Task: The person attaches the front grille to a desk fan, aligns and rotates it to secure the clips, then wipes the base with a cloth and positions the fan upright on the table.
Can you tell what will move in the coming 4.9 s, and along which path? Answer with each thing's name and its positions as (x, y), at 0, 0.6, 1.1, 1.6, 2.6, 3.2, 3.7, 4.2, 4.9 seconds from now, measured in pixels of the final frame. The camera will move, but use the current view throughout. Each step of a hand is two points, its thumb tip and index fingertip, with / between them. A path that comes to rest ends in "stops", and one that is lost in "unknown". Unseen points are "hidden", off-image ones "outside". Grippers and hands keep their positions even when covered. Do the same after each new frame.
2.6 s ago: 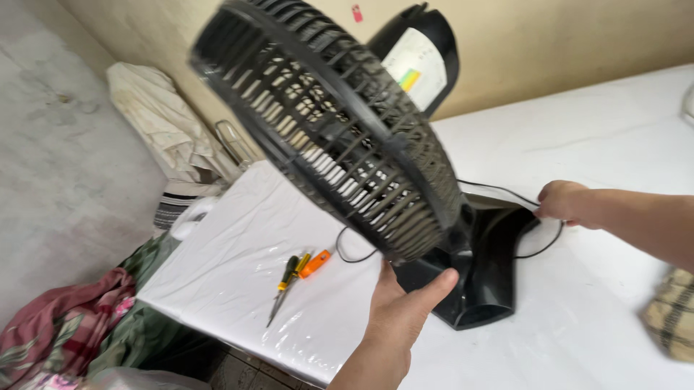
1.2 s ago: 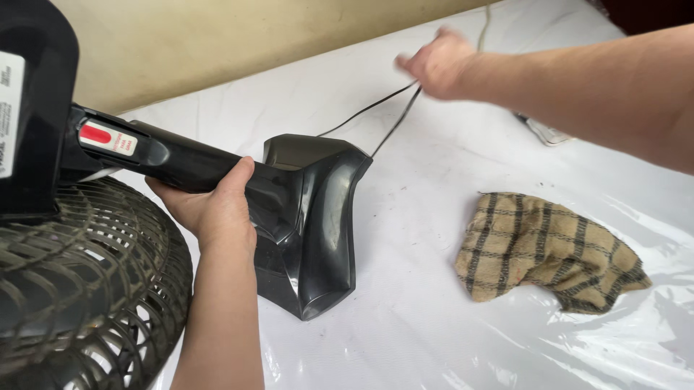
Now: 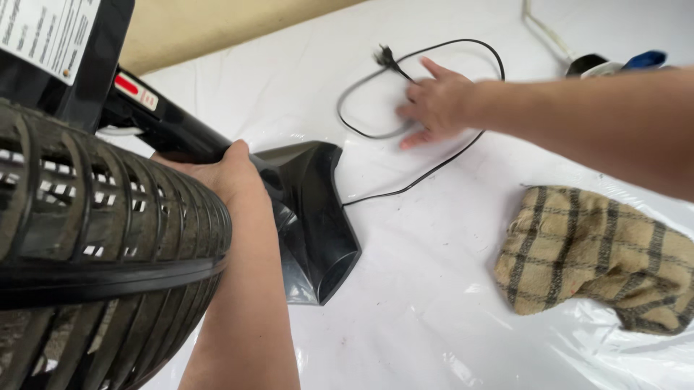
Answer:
black desk fan: (136, 195) (152, 178) (128, 184) (171, 191) (139, 225) (79, 294) (81, 298) (12, 297) outside
black power cord with plug: (455, 92) (433, 86) (425, 74) (385, 55) (447, 119) stops
beige plaid cloth: (596, 255) (596, 255) (596, 255) (596, 255) (596, 255) (596, 255) (596, 255) (596, 255) (490, 384)
left hand: (234, 147)/(178, 156) (250, 139)/(173, 147) (271, 132)/(181, 117) (291, 138)/(218, 127) (272, 285)/(215, 262) (263, 322)/(214, 287) (296, 341)/(246, 291) (301, 359)/(264, 304) outside/(244, 362)
right hand: (408, 154)/(398, 118) (431, 96)/(443, 101) (416, 85)/(415, 97) (394, 60)/(391, 57) (336, 324)/(322, 227) (325, 343)/(307, 250) (354, 310)/(318, 228) (372, 304)/(343, 248) (426, 346)/(426, 284)

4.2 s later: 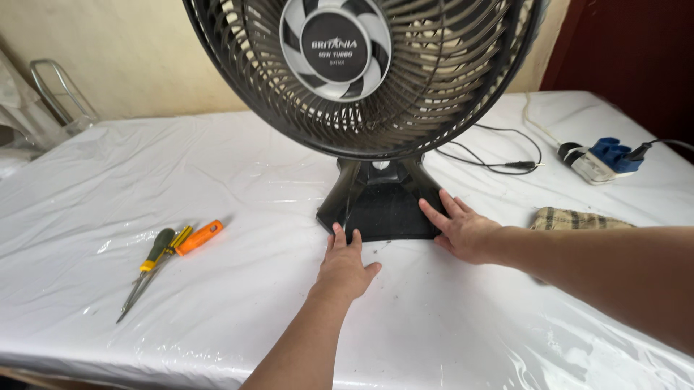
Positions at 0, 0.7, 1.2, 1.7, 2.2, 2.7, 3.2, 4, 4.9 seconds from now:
beige plaid cloth: (580, 227) (524, 251) (330, 255) (337, 218) (541, 275) (281, 253) (324, 214) (486, 192) (649, 263)
left hand: (378, 267)/(354, 230) (358, 267)/(348, 247) (298, 242)/(283, 228) (320, 229)/(304, 211) (323, 278)/(316, 262) (238, 244)/(236, 225) (244, 272)/(241, 251) (376, 257)/(366, 232) (424, 244)/(414, 225)
right hand: (433, 242)/(419, 201) (475, 263)/(477, 228) (333, 265)/(311, 239) (344, 242)/(328, 223) (503, 284)/(516, 243) (282, 259)/(274, 220) (302, 227)/(307, 205) (493, 203)/(464, 174) (626, 242)/(654, 224)

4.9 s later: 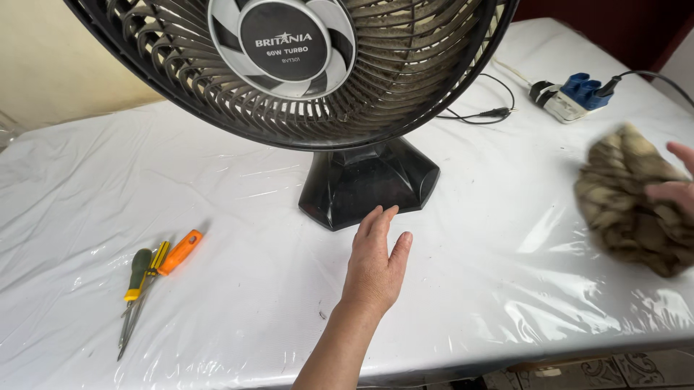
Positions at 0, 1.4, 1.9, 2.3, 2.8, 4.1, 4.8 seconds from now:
black desk fan: (314, 87) (314, 87) (314, 87) (343, 42) (331, 2) (327, 32) (338, 46)
beige plaid cloth: (634, 200) (206, 237) (120, 299) (190, 319) stops
left hand: (408, 233)/(394, 209) (213, 260)/(203, 239) (222, 295)/(221, 273) (240, 124)/(215, 103) (211, 101)/(182, 82) (231, 137)/(199, 114) (270, 159)/(226, 150)
right hand: (615, 188)/(642, 162) (235, 268)/(241, 253) (392, 238)/(397, 209) outside outside outside (497, 38)/(492, 15)

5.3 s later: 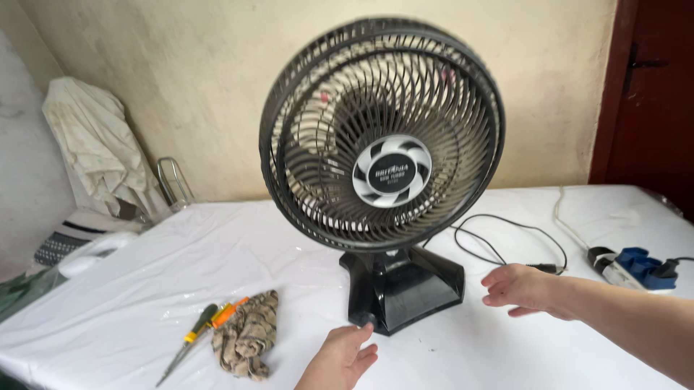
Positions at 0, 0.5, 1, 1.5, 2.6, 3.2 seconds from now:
black desk fan: (386, 173) (373, 170) (370, 177) (371, 176) (348, 177) (348, 177)
left hand: (371, 324)/(361, 329) (371, 302)/(338, 283) (369, 311)/(344, 288) (394, 342)/(388, 309) (414, 353)/(405, 302) (440, 360)/(429, 312)
right hand: (484, 298)/(485, 281) (430, 298)/(436, 245) (444, 313)/(453, 263) (461, 324)/(447, 284) (493, 310)/(489, 277) (581, 220)/(587, 213)

